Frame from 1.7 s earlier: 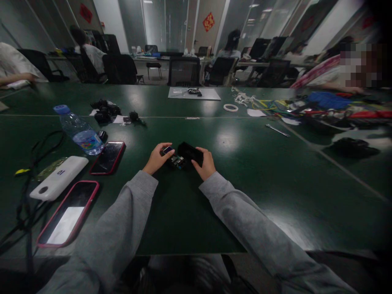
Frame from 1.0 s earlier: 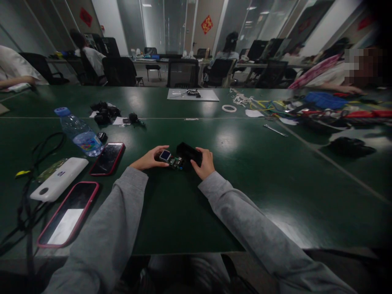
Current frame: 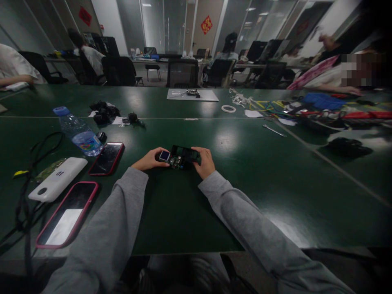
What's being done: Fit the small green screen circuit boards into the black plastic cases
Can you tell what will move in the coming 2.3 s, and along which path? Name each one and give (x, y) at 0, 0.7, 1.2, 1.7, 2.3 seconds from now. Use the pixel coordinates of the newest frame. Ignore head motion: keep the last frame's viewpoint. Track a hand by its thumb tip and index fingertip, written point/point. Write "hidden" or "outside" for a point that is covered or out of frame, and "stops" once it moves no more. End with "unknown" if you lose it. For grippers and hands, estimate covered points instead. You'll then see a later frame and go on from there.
black plastic case: (186, 155) (226, 142) (258, 152) (326, 173) (326, 173)
left hand: (167, 165)/(169, 154) (166, 166)/(169, 154) (165, 166)/(168, 154) (165, 167)/(169, 154) (169, 155)/(167, 151)
right hand: (197, 161)/(191, 149) (229, 152)/(237, 141) unknown

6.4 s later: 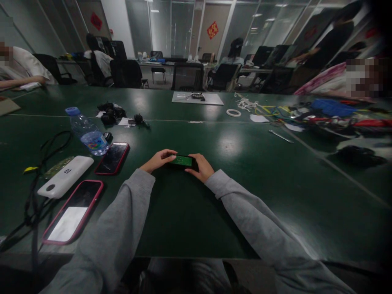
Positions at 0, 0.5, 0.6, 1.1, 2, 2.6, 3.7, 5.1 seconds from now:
left hand: (175, 158)/(177, 153) (176, 161)/(177, 153) (177, 161)/(177, 153) (177, 162)/(177, 154) (177, 164)/(178, 154) (175, 165)/(177, 150) (177, 167)/(178, 152) (177, 168)/(179, 154)
right hand: (186, 170)/(188, 156) (190, 167)/(191, 155) (189, 168)/(191, 155) (194, 160)/(193, 155) (193, 163)/(194, 156) (192, 164)/(194, 152) (188, 171)/(192, 154) (189, 168)/(190, 154)

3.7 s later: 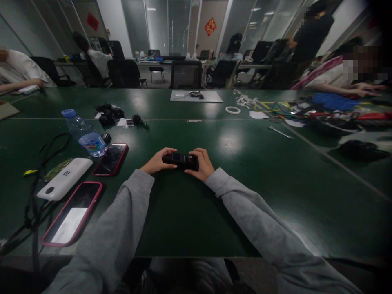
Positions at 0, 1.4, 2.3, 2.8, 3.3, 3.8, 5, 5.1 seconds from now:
black plastic case: (181, 161) (180, 160) (180, 160) (180, 160) (180, 160) (180, 160) (198, 146) (198, 148)
right hand: (186, 170)/(190, 153) (187, 167)/(188, 154) (187, 167)/(189, 153) (186, 167)/(188, 153) (187, 167)/(188, 154) (187, 167)/(189, 155) (198, 155)/(206, 143) (200, 154)/(207, 143)

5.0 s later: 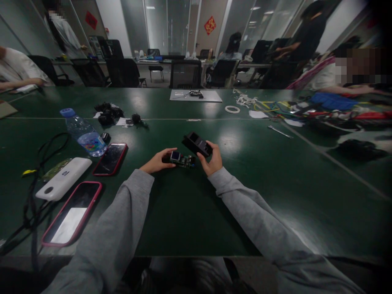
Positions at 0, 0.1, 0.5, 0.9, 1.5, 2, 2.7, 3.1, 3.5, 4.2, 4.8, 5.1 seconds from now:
right hand: (199, 155)/(206, 142) (200, 153)/(207, 143) (199, 157)/(204, 147) (199, 155)/(205, 145) (199, 155)/(202, 147) (199, 155)/(202, 147) (197, 158)/(195, 150) (181, 173)/(178, 167) (182, 173)/(178, 168) (192, 160)/(190, 154) (202, 151)/(205, 150) (203, 151)/(205, 150)

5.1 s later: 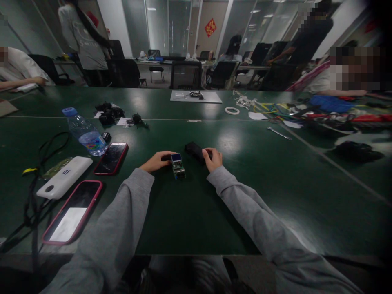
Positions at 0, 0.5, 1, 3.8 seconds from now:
small green circuit board with screen: (178, 165) (177, 165) (178, 164) (355, 188)
right hand: (202, 151)/(204, 151) (205, 150)/(205, 151) (201, 154)/(208, 149) (267, 158)/(286, 146)

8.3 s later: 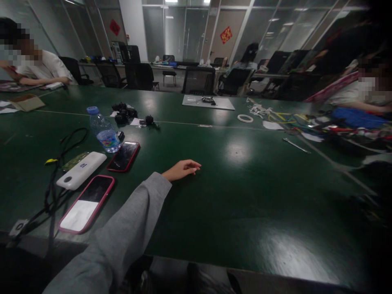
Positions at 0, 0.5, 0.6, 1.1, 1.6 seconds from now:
black plastic case: hidden hidden hidden (280, 165) (182, 164)
left hand: (197, 170)/(200, 166) (196, 170)/(201, 166) (196, 170)/(200, 166) (197, 169)/(201, 166) (181, 151)/(184, 152)

